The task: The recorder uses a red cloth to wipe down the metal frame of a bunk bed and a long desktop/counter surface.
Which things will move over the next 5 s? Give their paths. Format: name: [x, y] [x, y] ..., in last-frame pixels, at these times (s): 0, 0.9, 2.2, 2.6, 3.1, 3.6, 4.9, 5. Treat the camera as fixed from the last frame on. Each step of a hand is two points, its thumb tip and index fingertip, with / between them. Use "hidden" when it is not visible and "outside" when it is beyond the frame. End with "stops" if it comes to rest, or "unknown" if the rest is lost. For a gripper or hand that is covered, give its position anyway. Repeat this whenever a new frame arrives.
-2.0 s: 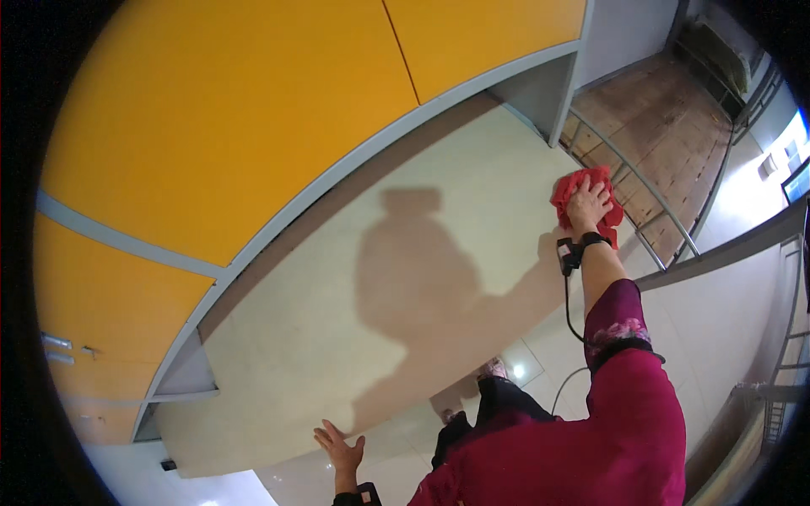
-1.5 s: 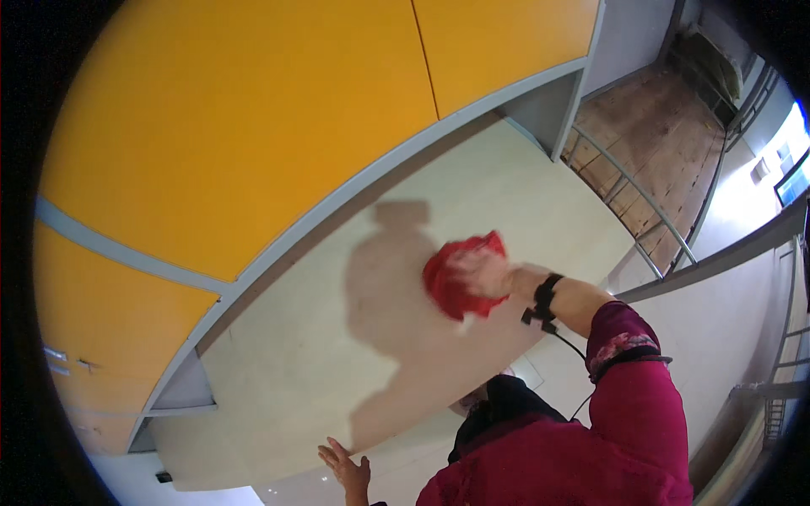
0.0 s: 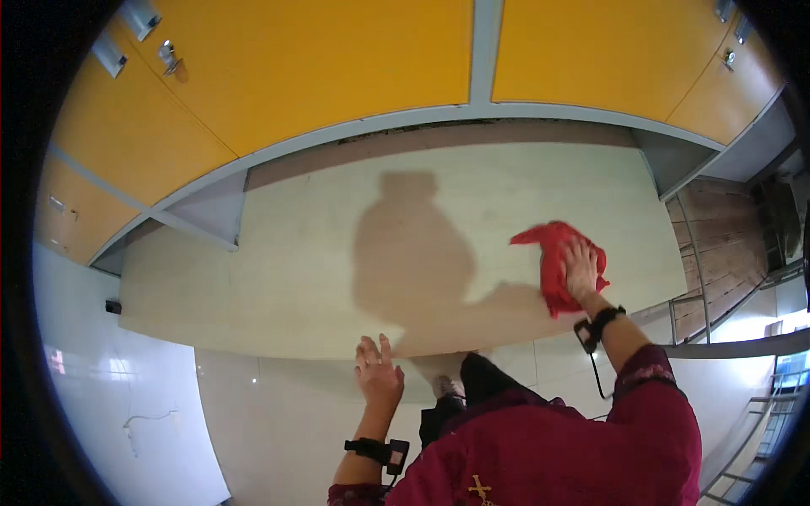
red cloth: [564, 263] [536, 296] [485, 251] [476, 232] [545, 195] [399, 276] [361, 238] [363, 276]
left hand: [396, 372]/[379, 338] [295, 344]/[283, 319] [292, 347]/[281, 322] [288, 352]/[277, 325] [287, 351]/[275, 326] [297, 354]/[283, 329] [305, 356]/[291, 329] [306, 356]/[292, 328]
right hand: [557, 262]/[559, 243] [527, 298]/[537, 282] [461, 245]/[480, 227] [448, 246]/[461, 226] [527, 184]/[536, 176] [400, 300]/[391, 277] [347, 267]/[348, 243] [362, 301]/[350, 279]

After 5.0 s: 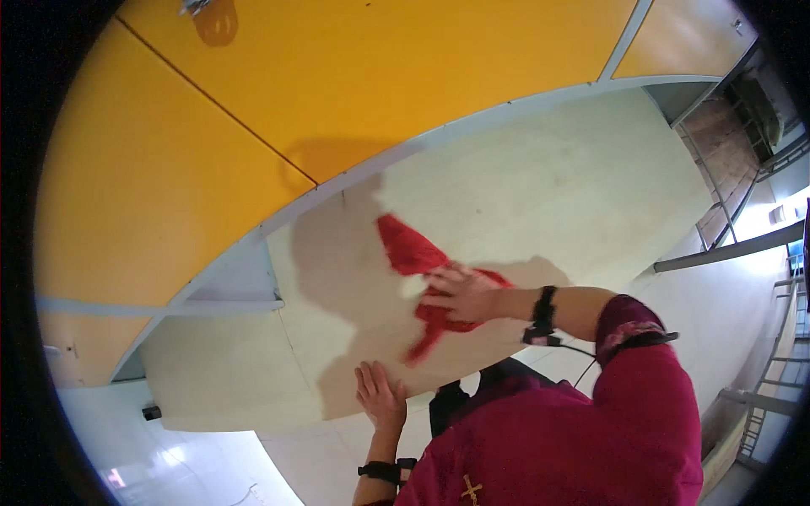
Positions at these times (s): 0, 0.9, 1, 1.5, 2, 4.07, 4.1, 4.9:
red cloth: [434, 281] [368, 218] [357, 210] [445, 237] [361, 314] [382, 197] [384, 206] [432, 341]
left hand: [399, 387]/[374, 366] [359, 401]/[328, 385] [360, 400]/[327, 384] [359, 404]/[330, 383] [359, 393]/[338, 375] [431, 404]/[423, 391] [427, 405]/[419, 392] [391, 393]/[389, 382]
right hand: [444, 307]/[421, 289] [365, 233]/[361, 210] [339, 216]/[339, 192] [441, 251]/[433, 229] [358, 318]/[340, 307] [390, 256]/[355, 240] [390, 259]/[357, 247] [437, 358]/[433, 351]

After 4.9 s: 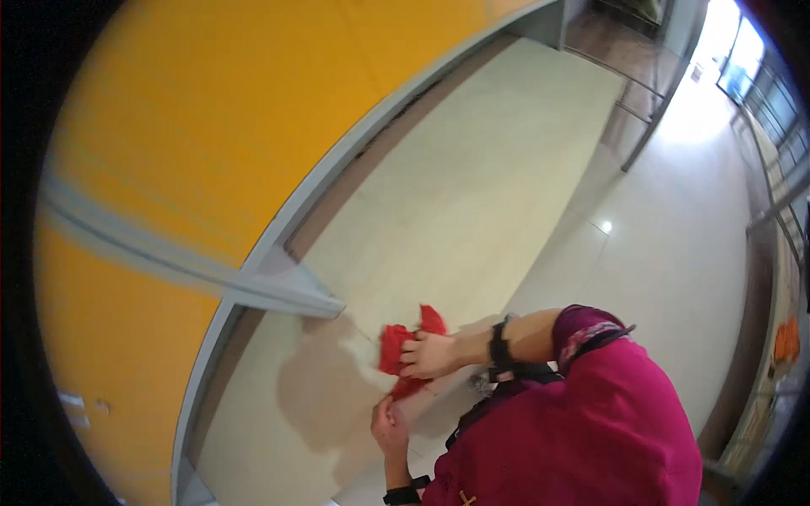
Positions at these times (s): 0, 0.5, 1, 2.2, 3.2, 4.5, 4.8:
red cloth: [408, 349] [452, 307] [579, 205] [581, 156] [545, 221] [498, 274] [466, 328]
left hand: [398, 406]/[393, 398] [403, 380]/[400, 369] [395, 387]/[384, 365] [376, 381]/[358, 367] [382, 374]/[367, 355] [396, 386]/[392, 360] [397, 391]/[392, 364]
right hand: [418, 361]/[413, 357] [452, 332]/[451, 326] [571, 199]/[576, 193] [576, 166]/[579, 160] [546, 219]/[545, 214] [496, 276]/[496, 272] [446, 334]/[449, 334]

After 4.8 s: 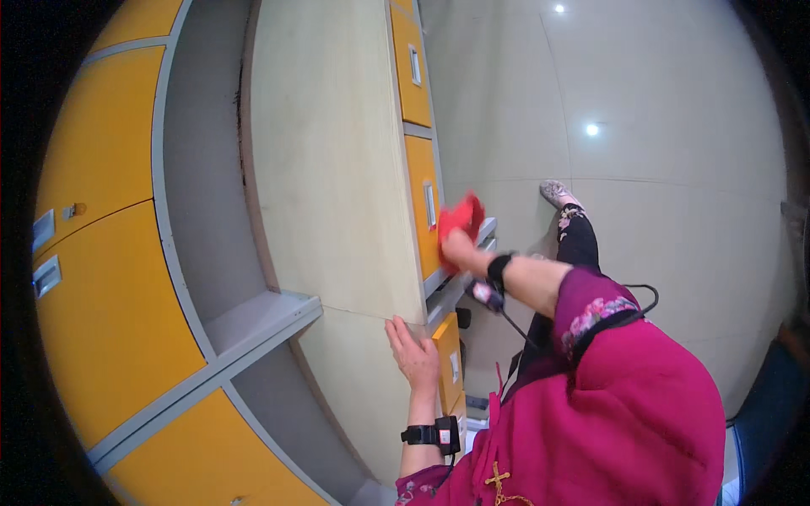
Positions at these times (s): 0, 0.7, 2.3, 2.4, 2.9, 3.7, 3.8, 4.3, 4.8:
red cloth: [459, 224] [389, 162] [502, 238] [503, 238] [451, 301] [375, 182] [379, 189] [356, 134] [362, 253]
left hand: [423, 338]/[397, 317] [425, 328]/[399, 309] [402, 379]/[372, 364] [401, 382]/[374, 365] [408, 355]/[376, 342] [433, 332]/[397, 324] [433, 332]/[397, 327] [448, 363]/[414, 366] [461, 360]/[421, 369]
right hand: [444, 244]/[449, 241] [397, 230]/[384, 223] [494, 243]/[494, 241] [495, 248]/[496, 246] [452, 317]/[450, 318] [393, 202]/[365, 192] [387, 220]/[369, 202] [366, 142]/[346, 134] [381, 248]/[368, 256]

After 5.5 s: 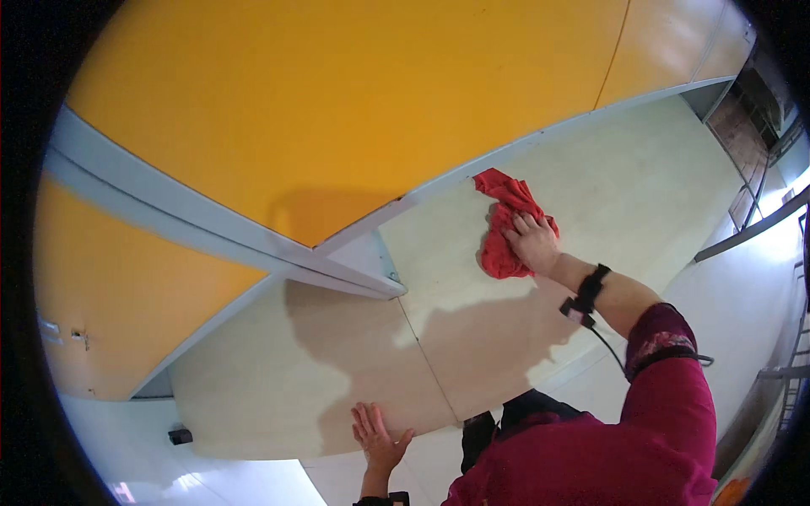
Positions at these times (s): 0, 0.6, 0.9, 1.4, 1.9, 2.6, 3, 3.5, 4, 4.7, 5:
red cloth: [511, 225] [549, 301] [581, 190] [493, 293] [479, 203] [504, 242] [485, 237] [485, 245] [493, 252] [492, 242] [486, 192]
right hand: [512, 241]/[505, 224] [560, 330]/[556, 315] [573, 191]/[579, 176] [498, 309]/[485, 295] [485, 218]/[485, 195] [509, 279]/[509, 270] [485, 225]/[476, 206] [490, 252]/[487, 227] [499, 266]/[496, 238] [498, 247]/[486, 227] [477, 164]/[475, 152]

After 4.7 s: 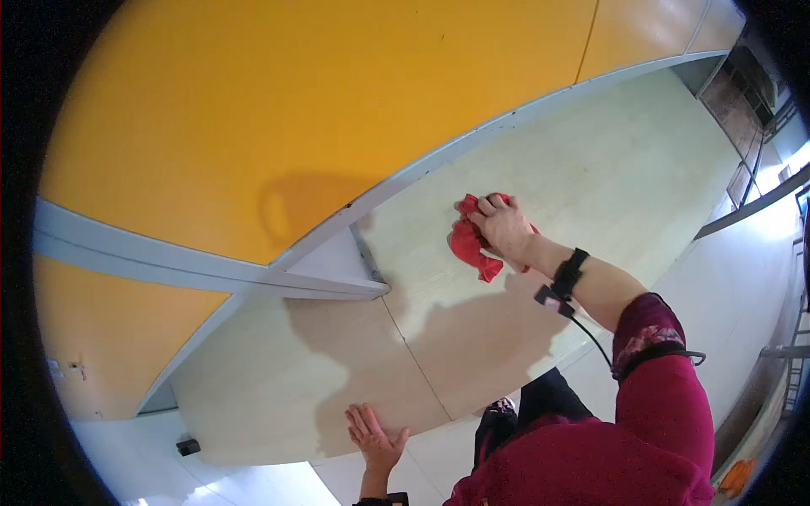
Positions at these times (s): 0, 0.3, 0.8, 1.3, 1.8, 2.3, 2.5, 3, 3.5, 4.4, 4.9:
red cloth: [481, 233] [473, 181] [476, 185] [603, 166] [592, 179] [593, 180] [578, 230] [624, 147] [634, 133] [686, 163] [609, 252]
right hand: [488, 238]/[474, 218] [462, 153]/[459, 141] [469, 157]/[463, 144] [603, 174]/[603, 168] [578, 184]/[582, 170] [571, 192]/[576, 172] [575, 224]/[570, 215] [629, 150]/[628, 141] [637, 130]/[638, 121] [673, 160]/[678, 155] [611, 276]/[604, 268]

